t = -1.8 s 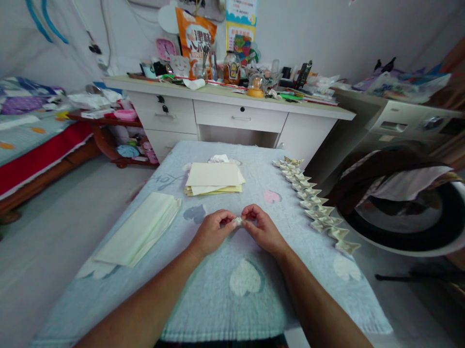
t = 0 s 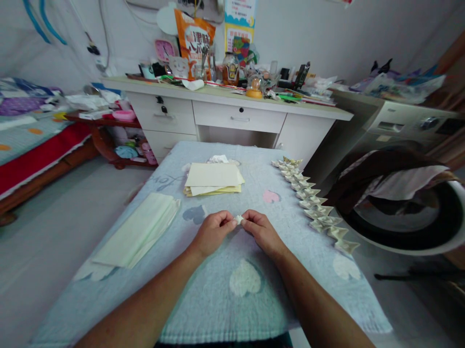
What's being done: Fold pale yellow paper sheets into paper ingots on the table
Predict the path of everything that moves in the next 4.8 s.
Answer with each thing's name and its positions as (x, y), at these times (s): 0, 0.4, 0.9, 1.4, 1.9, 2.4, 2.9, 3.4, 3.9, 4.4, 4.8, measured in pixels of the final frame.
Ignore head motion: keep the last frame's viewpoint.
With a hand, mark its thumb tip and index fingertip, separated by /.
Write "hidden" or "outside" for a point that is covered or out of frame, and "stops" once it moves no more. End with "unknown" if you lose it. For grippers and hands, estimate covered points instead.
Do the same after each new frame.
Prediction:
left hand: (237, 221)/(230, 229) (236, 222)/(232, 230) (239, 222)/(234, 229) (236, 219)/(233, 226) (240, 221)/(232, 230) (240, 223)/(230, 230) (240, 224)/(230, 230) (240, 223)/(231, 229) (239, 224)/(231, 231) (241, 224)/(239, 223) (238, 222)/(236, 226)

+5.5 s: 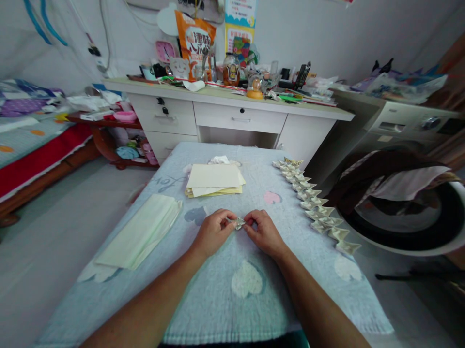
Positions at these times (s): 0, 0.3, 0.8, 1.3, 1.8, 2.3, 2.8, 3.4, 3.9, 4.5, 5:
left hand: (236, 223)/(237, 221) (235, 225)/(238, 221) (238, 224)/(240, 225) (232, 216)/(233, 218) (230, 211)/(227, 212) (232, 214)/(234, 214) (240, 221)/(236, 215) (241, 222)/(239, 220) (239, 219)/(237, 223) (236, 218)/(236, 223) (237, 223)/(240, 214)
right hand: (245, 227)/(244, 223) (243, 226)/(242, 218) (244, 222)/(242, 223) (250, 216)/(249, 218) (250, 213)/(248, 214) (239, 228)/(240, 218) (243, 220)/(242, 223) (242, 223)/(244, 229) (244, 221)/(246, 231) (247, 217)/(250, 228) (247, 219)/(251, 226)

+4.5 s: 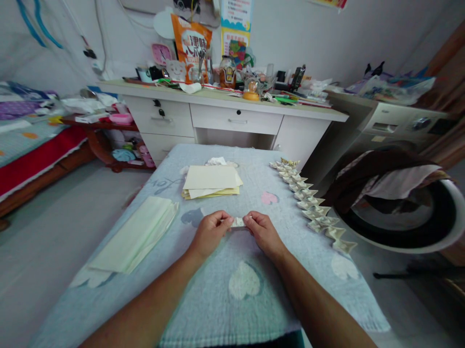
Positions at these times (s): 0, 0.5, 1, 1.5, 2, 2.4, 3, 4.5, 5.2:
left hand: (233, 218)/(233, 224) (234, 224)/(237, 215) (238, 224)/(238, 218) (235, 221)/(239, 218) (238, 228)/(238, 218) (237, 228)/(240, 219) (234, 222)/(241, 217) (236, 223)/(236, 221) (237, 222)/(237, 223)
right hand: (244, 218)/(248, 229) (244, 220)/(248, 226) (239, 223)/(244, 223) (240, 222)/(242, 223) (239, 225)/(243, 224) (239, 226)/(243, 224) (241, 219)/(242, 220) (243, 222)/(241, 227) (245, 221)/(244, 225)

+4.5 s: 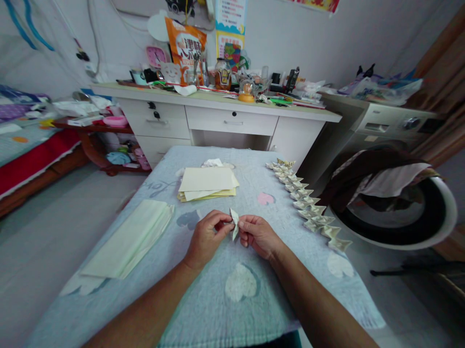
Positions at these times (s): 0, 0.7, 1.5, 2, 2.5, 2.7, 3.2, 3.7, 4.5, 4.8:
small folded pale yellow paper ingot: (235, 223) (235, 222) (234, 220) (236, 220) (236, 226) (242, 227) (239, 225) (237, 225) (284, 167) (280, 163)
left hand: (232, 225)/(232, 223) (233, 223)/(233, 224) (231, 223)/(235, 223) (231, 224)/(235, 223) (227, 221)/(232, 219) (227, 224)/(233, 220) (233, 233)/(241, 230) (228, 229)/(234, 230) (229, 230)/(235, 224) (229, 231)/(235, 225)
right hand: (239, 223)/(237, 228) (241, 222)/(240, 226) (238, 224)/(238, 226) (240, 221)/(244, 215) (248, 217)/(246, 221) (252, 217)/(249, 216) (250, 217)/(247, 218) (250, 222)/(242, 220) (291, 172)/(285, 172) (286, 168)/(281, 168)

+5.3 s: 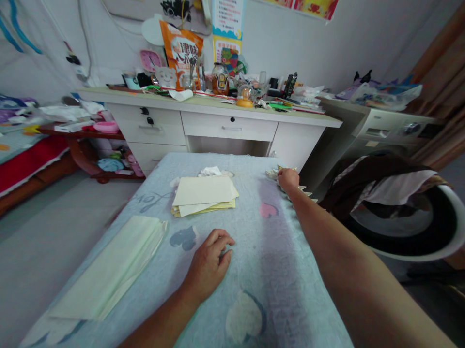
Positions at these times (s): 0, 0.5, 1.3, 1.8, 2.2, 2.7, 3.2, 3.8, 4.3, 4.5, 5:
pale yellow paper sheet: (203, 191) (203, 191) (203, 191) (203, 191) (203, 191) (201, 192) (200, 195) (198, 194) (237, 245) (239, 252) (238, 241)
right hand: (282, 175)/(280, 174) (282, 175)/(282, 177) (246, 195)/(243, 192) (215, 209)/(208, 202) (200, 210)/(198, 206) (203, 212)/(199, 206) (205, 212)/(199, 206) (216, 203)/(208, 203) (253, 248)/(244, 243) (254, 258)/(244, 249) (252, 248)/(247, 249)

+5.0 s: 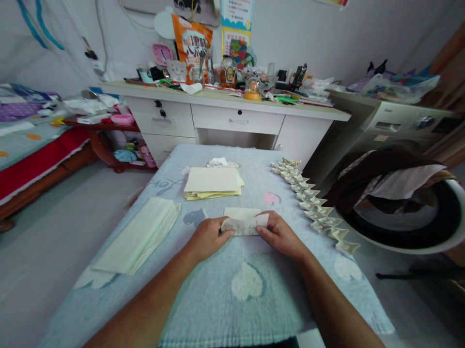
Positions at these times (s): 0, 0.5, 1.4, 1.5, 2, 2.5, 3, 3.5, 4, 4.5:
left hand: (233, 231)/(237, 229) (231, 224)/(226, 202) (229, 226)/(234, 221) (230, 226)/(234, 220) (230, 225)/(232, 219) (229, 224)/(231, 219) (228, 223)/(231, 218) (233, 227)/(244, 222) (234, 231)/(243, 219) (226, 232)/(238, 219)
right hand: (256, 228)/(251, 230) (257, 223)/(261, 231) (258, 224)/(261, 231) (258, 223)/(261, 231) (258, 223)/(261, 230) (259, 224)/(262, 231) (258, 224)/(262, 230) (259, 224)/(256, 219) (241, 227)/(253, 222) (241, 231)/(256, 220)

